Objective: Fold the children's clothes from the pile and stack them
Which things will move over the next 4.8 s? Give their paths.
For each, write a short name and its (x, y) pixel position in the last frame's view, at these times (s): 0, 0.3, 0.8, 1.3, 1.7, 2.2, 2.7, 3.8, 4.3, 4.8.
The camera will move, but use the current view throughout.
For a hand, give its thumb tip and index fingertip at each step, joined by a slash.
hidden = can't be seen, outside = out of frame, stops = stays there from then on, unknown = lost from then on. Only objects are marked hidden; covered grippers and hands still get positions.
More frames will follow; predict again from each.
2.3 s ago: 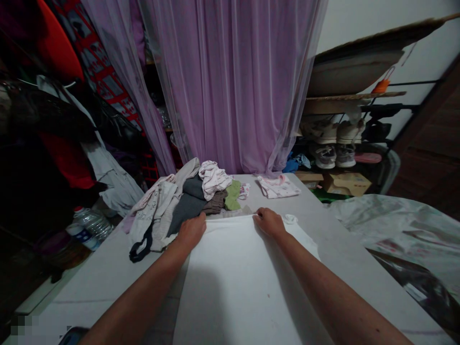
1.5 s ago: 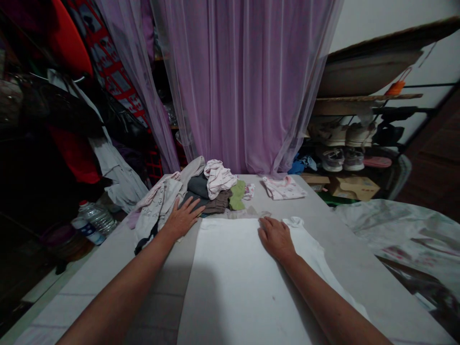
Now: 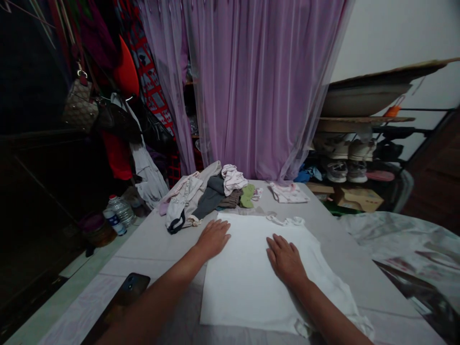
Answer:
white sleeveless children's shirt: (255, 266) (255, 265) (256, 263) (257, 264) (259, 266) (259, 264) (257, 260) (264, 260) (270, 263) (269, 265)
left hand: (229, 236)/(230, 225) (239, 227)/(238, 217) (208, 216)/(207, 210) (246, 228)/(244, 224) (238, 227)/(235, 218) (239, 226)/(228, 215) (232, 220)/(223, 212) (244, 281)/(243, 262) (241, 295)/(241, 276) (269, 315)/(272, 294)
right hand: (271, 249)/(268, 239) (271, 250)/(267, 240) (271, 251)/(268, 241) (272, 251)/(268, 241) (273, 220)/(276, 216) (275, 214)/(274, 211) (270, 232)/(269, 221) (301, 295)/(294, 272) (310, 333)/(308, 330) (306, 332)/(303, 335)

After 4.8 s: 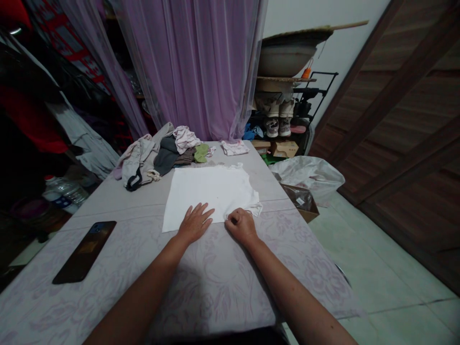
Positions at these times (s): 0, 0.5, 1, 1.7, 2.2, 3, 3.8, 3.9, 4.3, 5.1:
left hand: (209, 219)/(213, 210) (222, 228)/(227, 220) (231, 218)/(229, 217) (231, 220)/(234, 221) (230, 222)/(235, 222) (169, 227)/(176, 227) (174, 192)/(172, 190) (172, 193)/(172, 190) (176, 192)/(175, 188) (226, 202)/(230, 201)
right hand: (228, 220)/(228, 222) (235, 224)/(232, 225) (258, 208)/(256, 203) (267, 213)/(259, 211) (252, 215)/(242, 204) (257, 210)/(253, 208) (248, 190)/(253, 181) (247, 193)/(253, 181) (254, 191)/(255, 183) (252, 194)/(246, 192)

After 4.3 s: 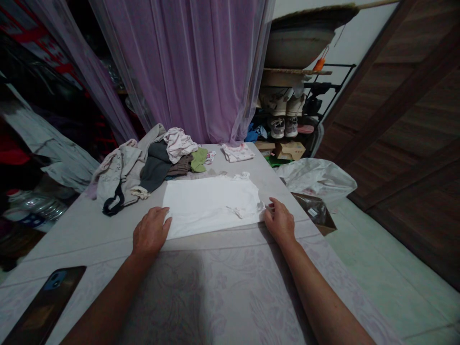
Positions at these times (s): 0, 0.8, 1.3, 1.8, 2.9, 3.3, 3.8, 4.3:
left hand: (169, 217)/(168, 209) (234, 225)/(239, 223) (235, 227)/(239, 218) (249, 221)/(244, 207) (181, 221)/(183, 212) (170, 215)/(168, 215) (178, 218)/(182, 209) (194, 229)/(192, 213)
right hand: (267, 210)/(268, 198) (265, 213)/(256, 209) (259, 203)/(262, 208) (260, 212)/(255, 202) (258, 220)/(256, 208) (241, 218)/(237, 206) (242, 214)/(240, 209) (228, 221)/(222, 214)

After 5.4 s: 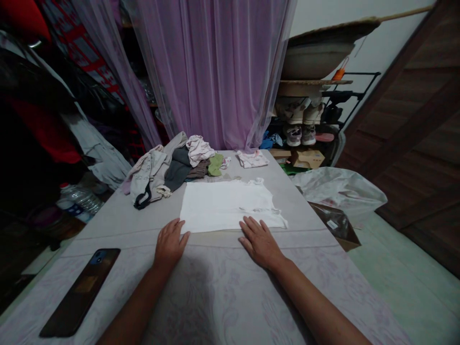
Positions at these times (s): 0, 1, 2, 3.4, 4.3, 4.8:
left hand: (188, 232)/(186, 223) (179, 233)/(179, 231) (181, 233)/(178, 235) (212, 233)/(213, 220) (187, 187)/(191, 184) (187, 186)/(190, 186)
right hand: (241, 238)/(239, 224) (254, 239)/(251, 227) (253, 239)/(252, 227) (240, 237)/(237, 221) (261, 183)/(261, 176) (259, 184)/(256, 181)

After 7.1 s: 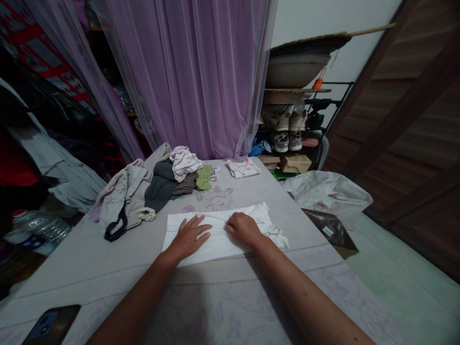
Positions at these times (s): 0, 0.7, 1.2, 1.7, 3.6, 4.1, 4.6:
white sleeveless children's shirt: (220, 233) (220, 234) (223, 234) (220, 234) (219, 235) (222, 233) (236, 231)
left hand: (208, 235)/(211, 229) (204, 231)/(204, 216) (205, 232)/(205, 218) (205, 231)/(198, 215) unknown
right hand: (229, 226)/(229, 229) (240, 217)/(240, 207) (206, 225)/(207, 213) (238, 225)/(240, 214) (223, 253)/(217, 242) (227, 253)/(221, 242) (236, 231)/(233, 222)

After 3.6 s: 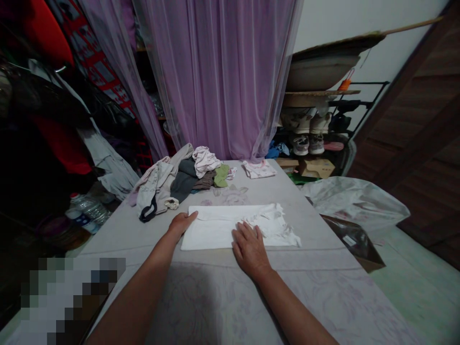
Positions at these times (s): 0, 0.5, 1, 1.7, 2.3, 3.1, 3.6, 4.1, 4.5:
white sleeveless children's shirt: (234, 227) (236, 226) (249, 225) (253, 225) (254, 224) (271, 223) (273, 224) (273, 216) (254, 230)
right hand: (236, 243)/(231, 233) (240, 243)/(235, 233) (250, 225)/(247, 217) (255, 234)/(252, 223) (230, 250)/(231, 228) (283, 233)/(288, 218) (291, 233)/(292, 229) (294, 222)/(289, 218) (291, 250)/(277, 240)

